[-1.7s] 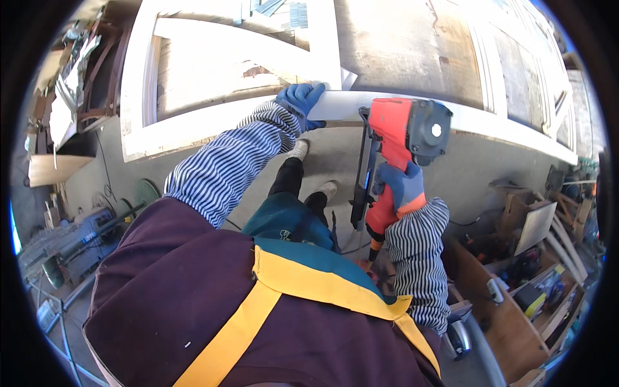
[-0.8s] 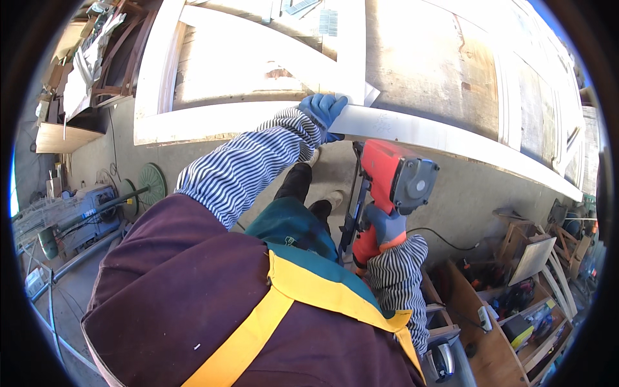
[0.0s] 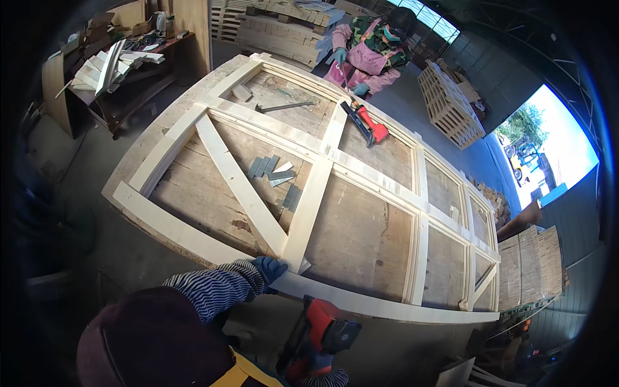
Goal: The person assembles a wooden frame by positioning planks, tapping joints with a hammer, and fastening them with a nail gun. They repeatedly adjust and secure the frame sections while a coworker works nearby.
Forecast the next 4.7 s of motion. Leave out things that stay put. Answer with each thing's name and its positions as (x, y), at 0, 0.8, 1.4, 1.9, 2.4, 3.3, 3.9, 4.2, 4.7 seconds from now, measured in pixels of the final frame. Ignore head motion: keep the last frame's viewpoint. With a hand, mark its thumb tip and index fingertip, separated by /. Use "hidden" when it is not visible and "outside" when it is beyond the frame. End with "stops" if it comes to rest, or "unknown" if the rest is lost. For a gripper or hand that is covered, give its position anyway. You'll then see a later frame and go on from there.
red pneumatic nail gun: (315, 337) (321, 327) (319, 327) (321, 329) (324, 326) (319, 304) (348, 272) (350, 274) (328, 291)
left hand: (274, 289)/(285, 265) (274, 296)/(286, 268) (266, 293)/(279, 267) (269, 295)/(282, 268) (270, 295)/(283, 266) (269, 296)/(283, 267) (264, 289)/(279, 265) (260, 290)/(278, 264) (269, 298)/(281, 268)
right hand: (301, 339)/(305, 329) (303, 330)/(303, 325) (291, 337)/(289, 334) (295, 337)/(294, 337) (297, 347)/(297, 349) (295, 326)/(296, 322) (311, 281)/(308, 281) (308, 281)/(305, 282) (313, 318)/(309, 322)

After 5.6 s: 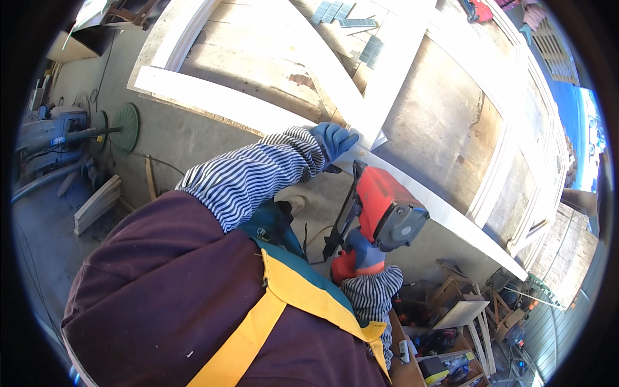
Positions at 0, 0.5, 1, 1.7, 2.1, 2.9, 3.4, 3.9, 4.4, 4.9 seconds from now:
red pneumatic nail gun: (377, 215) (361, 211) (372, 212) (454, 140) (457, 144) (450, 140) stops
steel claw hammer: outside outside outside outside outside outside outside (397, 81) (438, 44) (544, 30)
left hand: (334, 172)/(353, 136) (334, 169)/(352, 137) (336, 172)/(353, 137) (329, 165)/(345, 130) (307, 92)/(316, 57) outside outside (368, 42)/(383, 41) (389, 119)/(392, 90) (389, 122)/(394, 93)
right hand: (350, 233)/(351, 231) (341, 225)/(342, 224) (347, 225)/(354, 217) (444, 167)/(451, 164) (424, 140)/(433, 134) (364, 73)/(392, 57) (363, 66)/(392, 53) (411, 127)/(411, 118) (428, 89)/(429, 82) (504, 59)/(514, 56)

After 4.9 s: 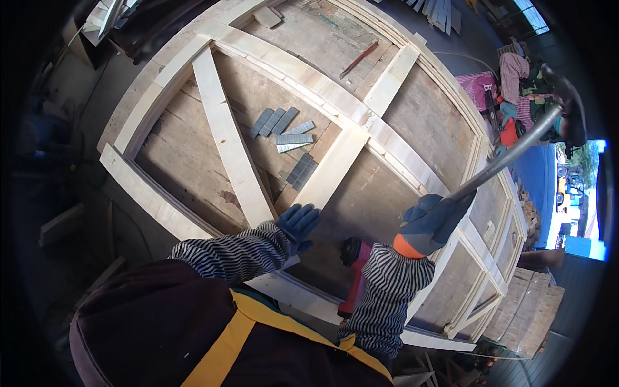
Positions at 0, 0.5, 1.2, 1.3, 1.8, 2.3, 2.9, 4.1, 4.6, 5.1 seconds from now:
steel claw hammer: (508, 157) (475, 131) (524, 184) (396, 151) (462, 159) (549, 237) (473, 141) (529, 155) (476, 160) (409, 155)
right hand: (436, 204)/(454, 193) (429, 198)/(447, 186) (439, 201)/(450, 190) (390, 197)/(396, 188) (408, 207)/(425, 196) (497, 234)/(519, 203) (455, 170)/(427, 159) (475, 165)/(453, 145) (468, 176)/(435, 175) (408, 176)/(387, 187)

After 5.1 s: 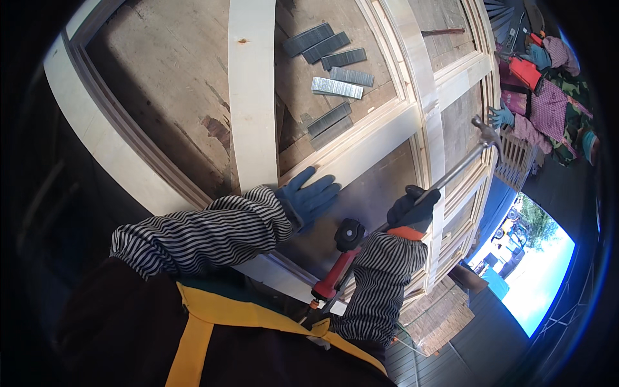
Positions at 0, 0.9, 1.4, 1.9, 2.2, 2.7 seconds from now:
red pneumatic nail gun: (342, 255) (342, 255) (342, 255) (342, 255) (342, 255) (353, 247)
steel claw hammer: (453, 172) (468, 167) (506, 194) (495, 191) (507, 313) (216, 241)
left hand: (315, 220)/(337, 193) (315, 219)/(338, 193) (308, 222)/(332, 194) (307, 217)/(332, 188) (317, 251)/(326, 206) (223, 236)/(234, 233)
right hand: (442, 194)/(413, 190) (454, 189)/(426, 185) (478, 205)/(449, 193) (486, 207)/(456, 205) (450, 312)/(440, 301) (323, 261)/(338, 251)

